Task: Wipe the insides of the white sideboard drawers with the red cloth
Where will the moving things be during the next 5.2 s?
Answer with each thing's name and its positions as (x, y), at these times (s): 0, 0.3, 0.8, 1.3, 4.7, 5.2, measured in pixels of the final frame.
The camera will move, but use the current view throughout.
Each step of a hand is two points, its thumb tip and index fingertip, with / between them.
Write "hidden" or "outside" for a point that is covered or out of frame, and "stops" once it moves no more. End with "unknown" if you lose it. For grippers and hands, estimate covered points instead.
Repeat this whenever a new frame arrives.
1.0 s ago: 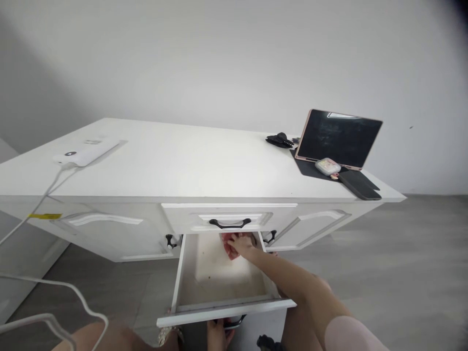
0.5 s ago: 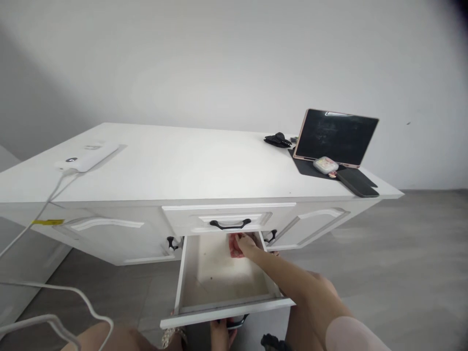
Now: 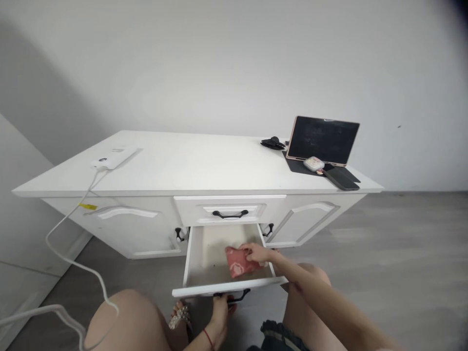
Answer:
red patterned cloth: (240, 261) (255, 266) (216, 273) (198, 266) hidden (289, 328)
white drawer with black handle: (230, 288) (226, 282) (231, 277) (232, 262) (228, 231) (227, 237)
left hand: (225, 293)/(224, 294) (226, 287)/(224, 287) (227, 295)/(223, 289) (227, 282)/(224, 270) (235, 239)/(232, 239) (264, 313)/(263, 297)
right hand: (251, 261)/(238, 253) (276, 267)/(257, 255) (227, 279)/(219, 266) (202, 279)/(196, 272) unknown

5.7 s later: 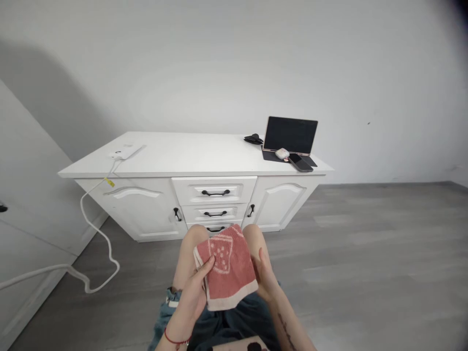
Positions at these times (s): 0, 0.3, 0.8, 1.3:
red patterned cloth: (227, 266) (229, 276) (228, 279) (238, 296)
left hand: (214, 256)/(211, 247) (214, 260)/(214, 251) (211, 260)/(214, 255) (223, 265)/(228, 258)

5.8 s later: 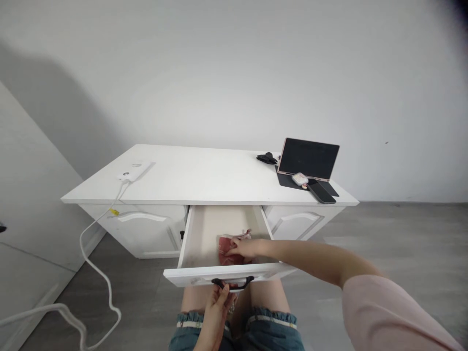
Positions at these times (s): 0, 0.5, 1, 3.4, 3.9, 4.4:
red patterned cloth: hidden hidden (244, 251) (196, 256) (251, 248) (313, 251)
white drawer with black handle: (231, 275) (231, 274) (232, 275) (231, 252) (228, 249) (230, 246)
left hand: (228, 285)/(225, 285) (228, 284)/(225, 287) (229, 285)/(225, 286) (195, 293)/(195, 292) (226, 264)/(222, 260) (223, 255)/(222, 256)

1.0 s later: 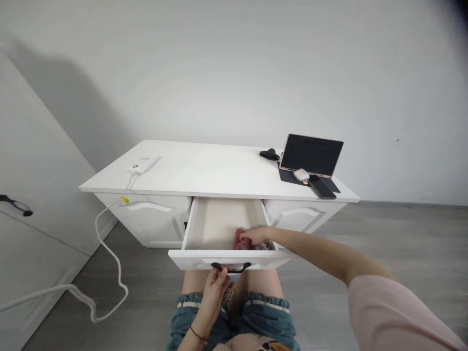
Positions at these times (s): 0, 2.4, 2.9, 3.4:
red patterned cloth: (244, 241) (198, 243) (249, 236) (309, 243)
white drawer with black handle: (230, 260) (231, 241) (228, 238) (230, 236)
left hand: (227, 269)/(224, 270) (197, 276)/(196, 274) (225, 251)/(222, 247) (223, 243)/(222, 244)
right hand: (254, 244)/(242, 243) (205, 244)/(209, 242) (255, 237)/(255, 230) (311, 244)/(314, 238)

